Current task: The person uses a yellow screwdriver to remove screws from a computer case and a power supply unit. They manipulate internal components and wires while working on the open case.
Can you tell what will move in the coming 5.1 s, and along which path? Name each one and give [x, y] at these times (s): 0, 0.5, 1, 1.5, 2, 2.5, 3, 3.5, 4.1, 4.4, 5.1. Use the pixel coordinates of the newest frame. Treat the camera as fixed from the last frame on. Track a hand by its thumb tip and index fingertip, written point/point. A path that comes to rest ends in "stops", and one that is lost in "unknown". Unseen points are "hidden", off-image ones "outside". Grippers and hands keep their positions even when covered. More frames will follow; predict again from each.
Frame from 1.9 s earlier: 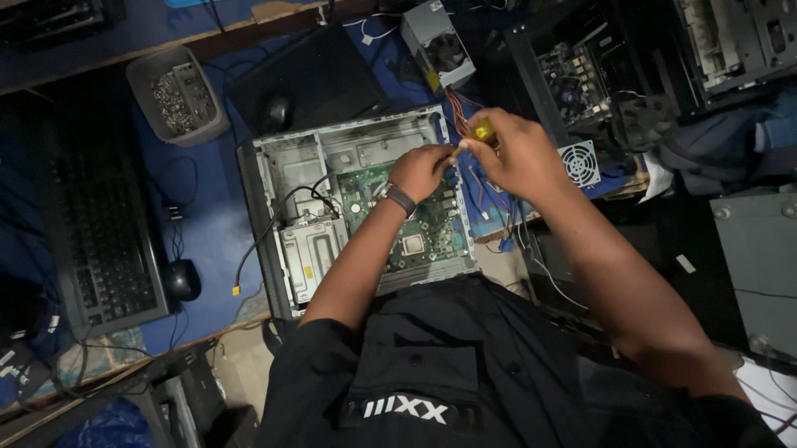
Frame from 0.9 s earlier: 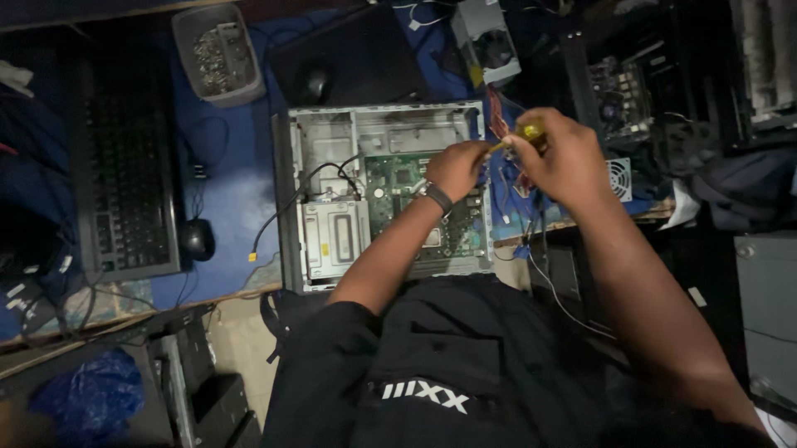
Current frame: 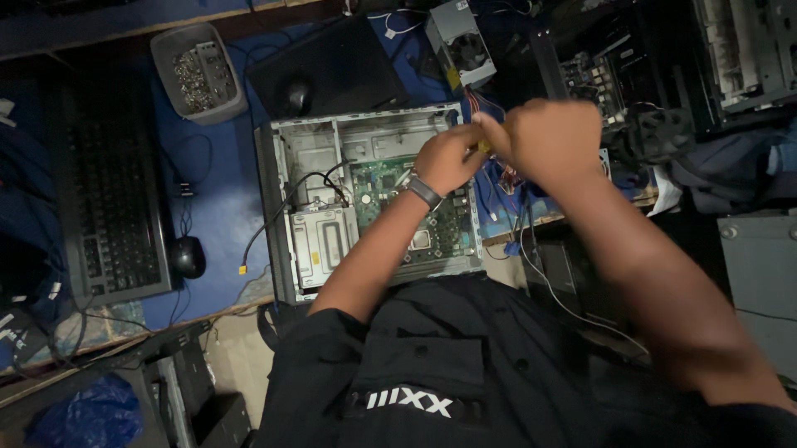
yellow screwdriver: [483, 146] [485, 139] [488, 131] [508, 145] [582, 261] [638, 309] [674, 306] [672, 303] [610, 271] [568, 269] [504, 264]
small metal screw: hidden hidden hidden hidden hidden hidden hidden hidden [560, 213] [507, 227] [433, 231]
left hand: [481, 154]/[488, 136] [484, 145]/[486, 126] [497, 146]/[504, 108] [508, 153]/[509, 127] [576, 262]/[590, 253] [650, 260]/[658, 255] [648, 197]/[644, 188] [653, 199]/[647, 194] [556, 210]/[561, 213] [506, 227]/[510, 224] [432, 237]/[436, 233]
right hand: [490, 127]/[524, 136] [479, 142]/[487, 100] [503, 138]/[504, 117] [517, 137]/[520, 126] [610, 296]/[616, 278] [648, 340]/[641, 329] [690, 345]/[682, 340] [689, 346]/[678, 344] [642, 307]/[641, 310] [610, 304]/[606, 304] [550, 297]/[547, 302]

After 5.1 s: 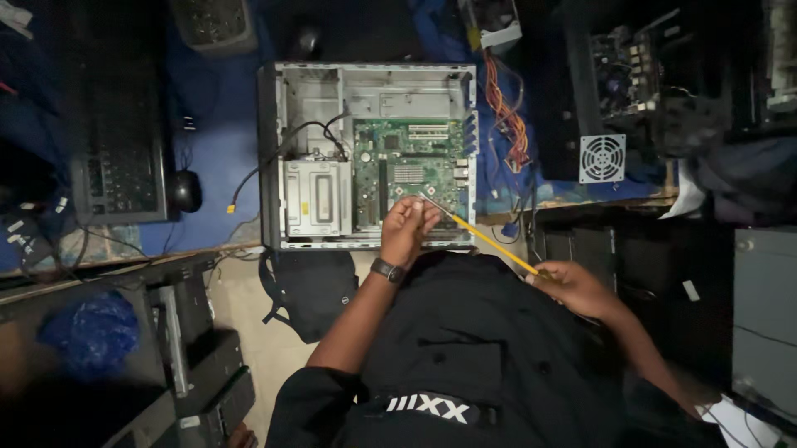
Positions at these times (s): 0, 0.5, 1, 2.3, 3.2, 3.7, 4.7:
yellow screwdriver: [488, 240] [448, 234] [437, 223] [398, 131] [392, 122] [388, 124] [384, 130]
small metal screw: [420, 195] [374, 187] [369, 175] hidden hidden hidden hidden
left hand: [417, 200]/[422, 198] [368, 183]/[374, 180] [365, 171]/[372, 169] [391, 147]/[400, 130] [385, 142]/[390, 133] [381, 141]/[388, 132] [379, 146]/[384, 139]
right hand: [529, 280]/[526, 284] [485, 272]/[483, 276] [472, 262]/[477, 265] [392, 142]/[403, 104] [376, 123]/[385, 93] [374, 130]/[383, 96] [366, 141]/[370, 109]

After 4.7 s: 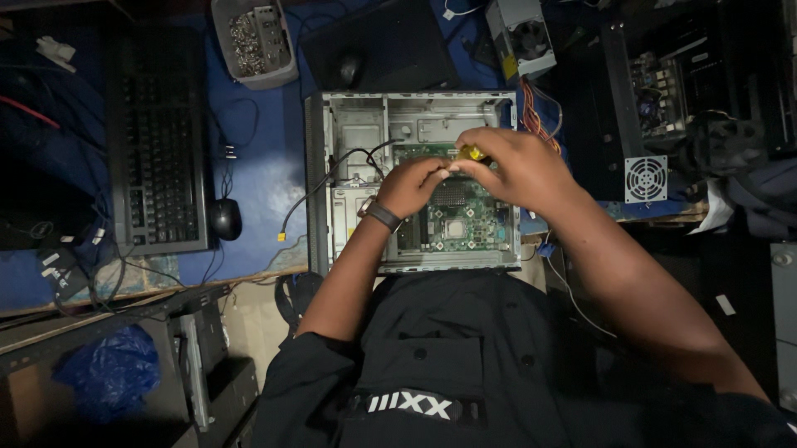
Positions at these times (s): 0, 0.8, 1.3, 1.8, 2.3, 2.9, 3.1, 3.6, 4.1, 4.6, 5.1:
yellow screwdriver: [462, 159] [461, 158] [447, 161] [458, 156] [471, 172] [477, 169] [470, 164] [453, 162] [451, 170] [462, 178] [588, 258]
left hand: [446, 174]/[449, 167] [447, 174]/[450, 166] [445, 179]/[447, 164] [449, 176]/[449, 160] [465, 184]/[453, 159] [464, 189]/[450, 163] [465, 180]/[459, 162] [459, 177]/[464, 136] [459, 178]/[466, 144] [471, 179]/[471, 162] [554, 253]/[556, 245]
right hand: [457, 171]/[462, 141] [456, 170]/[462, 141] [455, 170]/[450, 145] [458, 163]/[486, 139] [457, 165]/[496, 163] [456, 166]/[496, 168] [451, 179]/[467, 138] [444, 187]/[453, 149] [483, 184]/[453, 157] [483, 181]/[476, 161] [638, 297]/[646, 275]

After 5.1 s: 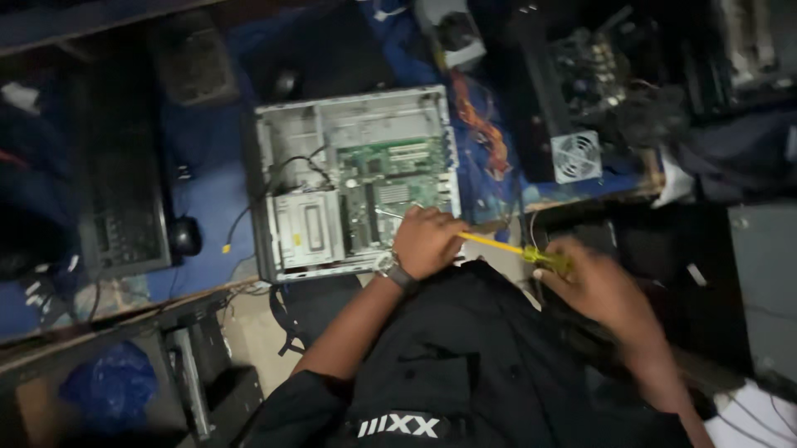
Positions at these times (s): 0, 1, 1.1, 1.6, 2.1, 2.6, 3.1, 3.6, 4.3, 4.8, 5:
yellow screwdriver: [492, 243] [673, 317] [679, 319] [683, 322] [676, 321] [675, 320] [688, 322] [685, 319] [680, 320] stops
left hand: [460, 240]/[462, 233] [648, 188]/[648, 178] [651, 182]/[652, 172] [646, 183]/[638, 182] [642, 183]/[635, 181] [640, 185]/[635, 185] [646, 183]/[638, 187] [681, 191]/[677, 191] [647, 191]/[635, 189] [652, 186]/[641, 186] [652, 182]/[642, 183]
right hand: [539, 277]/[549, 254] [676, 357]/[670, 362] [682, 359]/[674, 359] [685, 360]/[675, 360] [677, 361]/[668, 364] [679, 362]/[667, 368] [691, 361]/[678, 363] [689, 355]/[681, 366] [687, 360]/[674, 362] [689, 366]/[677, 366] [684, 366]/[673, 369]

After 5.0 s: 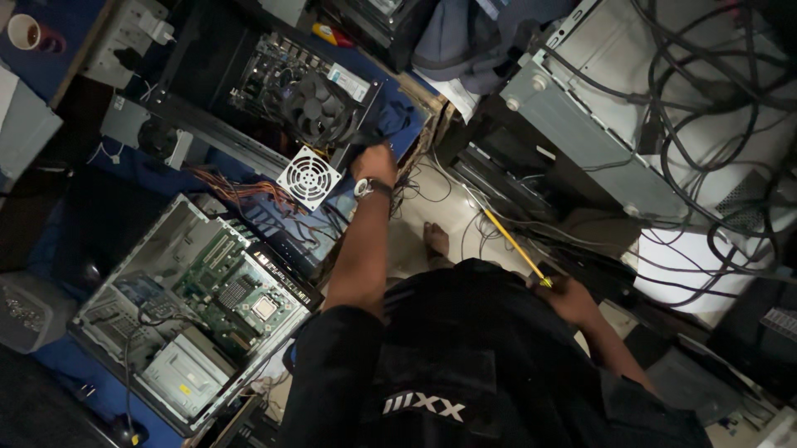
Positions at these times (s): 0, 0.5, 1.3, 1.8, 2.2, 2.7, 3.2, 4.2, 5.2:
yellow screwdriver: [513, 244] [505, 240] [315, 260] [250, 308] [221, 323] [230, 328] [249, 345] [206, 386] outside
small metal screw: hidden hidden hidden hidden hidden hidden [126, 388] [146, 397] hidden
left hand: [387, 148]/[386, 151] [382, 151]/[377, 149] [290, 352]/[288, 346] [229, 402]/[222, 392] [191, 417]/[186, 404] [145, 416]/[145, 406] [121, 398]/[126, 384] [145, 403]/[149, 392] [168, 402]/[168, 392]
right hand: [530, 284]/[534, 286] [522, 281]/[525, 276] [351, 292]/[373, 292] [289, 334]/[302, 333] [256, 350]/[266, 351] [258, 362]/[280, 360] [272, 365]/[294, 356] [242, 400]/[230, 379] outside

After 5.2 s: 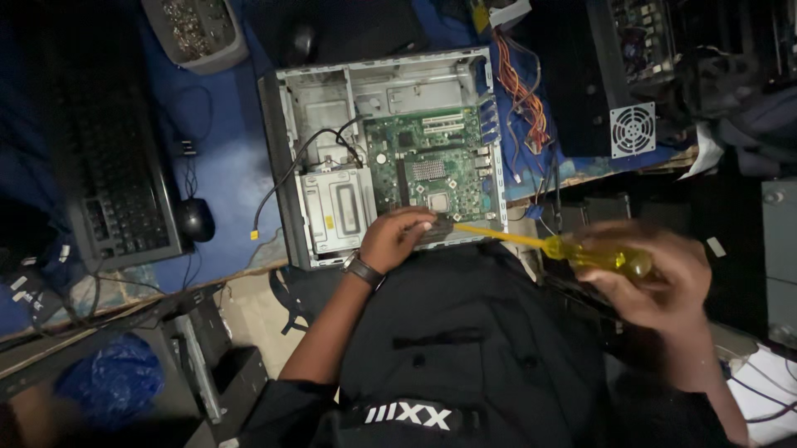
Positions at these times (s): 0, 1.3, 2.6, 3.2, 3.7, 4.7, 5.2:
yellow screwdriver: [529, 241] [526, 126] [523, 125] [521, 131] [501, 127] [508, 133] [505, 141]
left hand: [428, 226]/[432, 217] [385, 206]/[387, 202] [384, 204]/[387, 203] [384, 206]/[385, 203] [364, 198]/[373, 195] stops
right hand: [586, 268]/[593, 238] [539, 125]/[547, 105] [538, 121]/[545, 102] [523, 121]/[555, 116] [520, 118]/[528, 108] [542, 112]/[543, 99] [527, 125]/[552, 113]

